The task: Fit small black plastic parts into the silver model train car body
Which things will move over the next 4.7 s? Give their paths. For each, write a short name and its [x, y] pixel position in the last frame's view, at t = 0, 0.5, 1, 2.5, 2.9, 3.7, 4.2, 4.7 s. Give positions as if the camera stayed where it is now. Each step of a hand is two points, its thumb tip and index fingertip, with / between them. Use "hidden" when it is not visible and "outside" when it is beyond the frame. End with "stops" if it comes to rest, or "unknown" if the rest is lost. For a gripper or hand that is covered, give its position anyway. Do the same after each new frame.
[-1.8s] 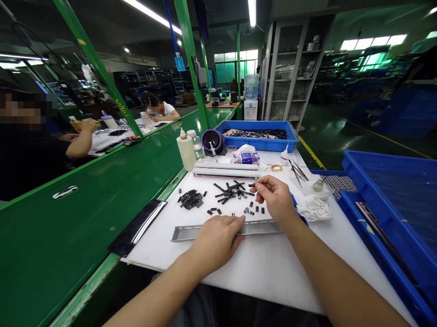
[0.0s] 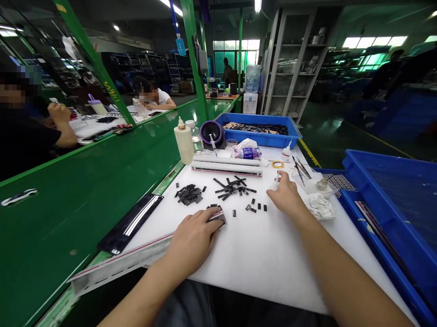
small translucent white glue bottle: [278, 184] [264, 190] [250, 208] [244, 211] [245, 210] [246, 210] [289, 174] [268, 183]
right hand: [270, 191]/[275, 174] [264, 184]/[262, 172] [239, 203]/[240, 213] [232, 207]/[245, 226] [234, 206]/[247, 224] [233, 207]/[251, 224] [289, 170]/[280, 175] [264, 186]/[265, 179]

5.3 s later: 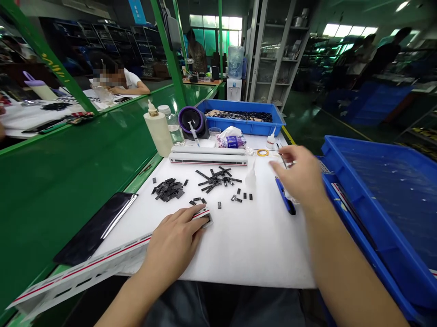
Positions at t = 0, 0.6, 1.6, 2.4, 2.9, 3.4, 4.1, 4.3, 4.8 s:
silver model train car body with red stripe: [119, 260] [121, 256] [123, 259] [123, 262] [117, 258] [129, 252] stops
thin metal needle tool: hidden [308, 159] [211, 216] [214, 215] [260, 229] [300, 241] [299, 254] [299, 254] [308, 270]
right hand: [277, 163]/[281, 153] [314, 156]/[315, 160] [215, 211]/[213, 213] [218, 209]/[216, 212] [343, 143]/[342, 151] [319, 231]/[314, 235] [315, 261]/[325, 283] [316, 265]/[317, 280] [333, 291]/[326, 292]

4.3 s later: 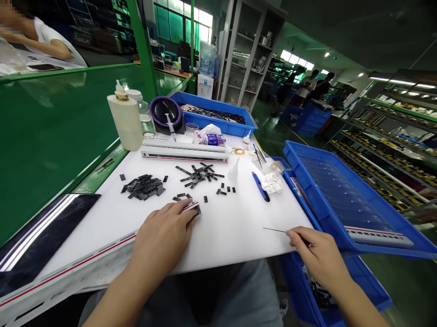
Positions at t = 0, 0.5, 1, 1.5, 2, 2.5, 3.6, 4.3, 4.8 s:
silver model train car body with red stripe: [99, 262] [97, 264] [104, 257] [87, 265] [92, 260] [181, 241] [153, 236] [195, 226] [196, 223]
thin metal needle tool: [277, 230] [283, 240] [298, 161] [277, 160] hidden hidden hidden hidden hidden
small black plastic window piece: [197, 210] [198, 210] [196, 209] [213, 212] [230, 215] [247, 218] hidden [238, 212] [234, 211]
left hand: [192, 217]/[197, 213] [192, 218]/[197, 214] [192, 216]/[197, 212] [191, 214]/[196, 211] [190, 212]/[195, 209] [241, 229]/[245, 223] [69, 282]/[82, 244] [129, 265]/[122, 232] [130, 263]/[146, 248]
right hand: [289, 233]/[289, 245] [300, 250]/[295, 253] [313, 165]/[307, 165] [286, 159]/[285, 149] [245, 183]/[240, 186] [237, 190]/[233, 188] [244, 184]/[242, 186] [143, 262]/[131, 270] [174, 240]/[156, 238]

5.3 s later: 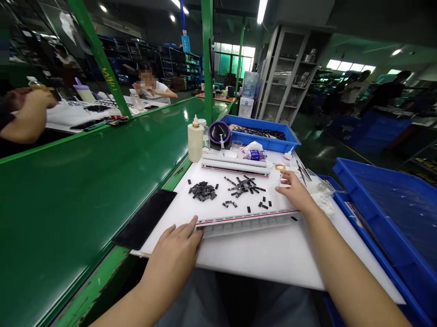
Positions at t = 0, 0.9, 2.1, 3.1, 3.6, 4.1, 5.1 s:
silver model train car body with red stripe: [249, 223] [254, 223] [257, 218] [257, 220] [258, 219] [258, 219] [255, 219]
small translucent white glue bottle: [279, 186] [250, 181] [229, 209] [225, 212] [226, 211] [226, 210] [256, 192]
left hand: [193, 239]/[202, 234] [208, 231]/[205, 228] [215, 228]/[206, 230] stops
right hand: [276, 185]/[279, 172] [254, 181]/[249, 177] [214, 206]/[217, 219] [209, 209]/[218, 224] [211, 208]/[224, 224] [211, 208]/[225, 223] [250, 181]/[240, 194]

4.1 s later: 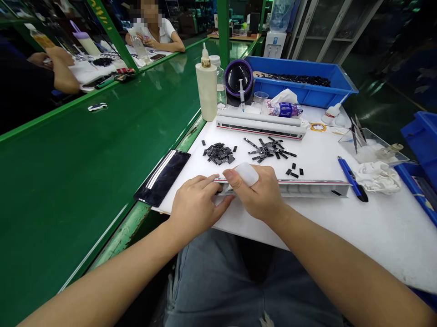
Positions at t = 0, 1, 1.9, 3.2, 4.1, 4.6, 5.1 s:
silver model train car body with red stripe: [283, 188] [279, 189] [272, 185] [276, 190] [274, 190] [278, 190] [270, 187]
small translucent white glue bottle: [243, 176] [286, 155] [324, 148] [313, 148] stops
right hand: [225, 173]/[243, 192] [285, 136]/[264, 157] [315, 152]/[317, 141] [335, 187]/[326, 198] [232, 190]/[231, 191] [227, 191]/[225, 191] outside

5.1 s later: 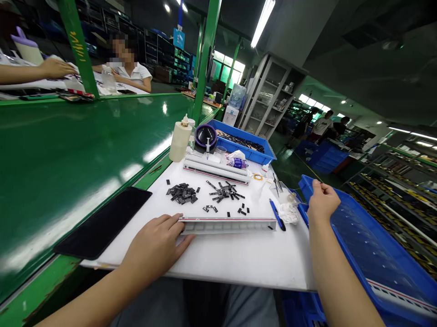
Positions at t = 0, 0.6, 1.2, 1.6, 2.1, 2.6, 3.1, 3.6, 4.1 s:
silver model train car body with red stripe: [229, 225] [232, 227] [228, 228] [232, 214] [228, 211] [190, 233] [186, 237] [175, 241] [185, 232]
small translucent white glue bottle: [257, 193] [257, 193] [257, 193] [257, 193] [257, 193] [257, 193] [257, 193] [257, 193] [268, 187]
small black plastic window piece: [248, 210] [248, 210] [248, 210] [248, 210] [248, 210] [251, 209] [242, 224] [236, 221] [240, 222]
left hand: [191, 233]/[183, 231] [190, 234]/[183, 229] [168, 230]/[176, 236] [185, 219]/[168, 169] [206, 226]/[223, 205] [232, 238]/[238, 222] [230, 230]/[232, 218] [221, 228]/[232, 223] [230, 226]/[236, 227]
right hand: [317, 180]/[313, 185] [278, 211]/[279, 202] [260, 236]/[251, 221] [255, 239]/[252, 223] [256, 206]/[249, 206] [254, 211]/[250, 213] [245, 229]/[246, 235] [260, 196]/[265, 184] [267, 189]/[265, 182]

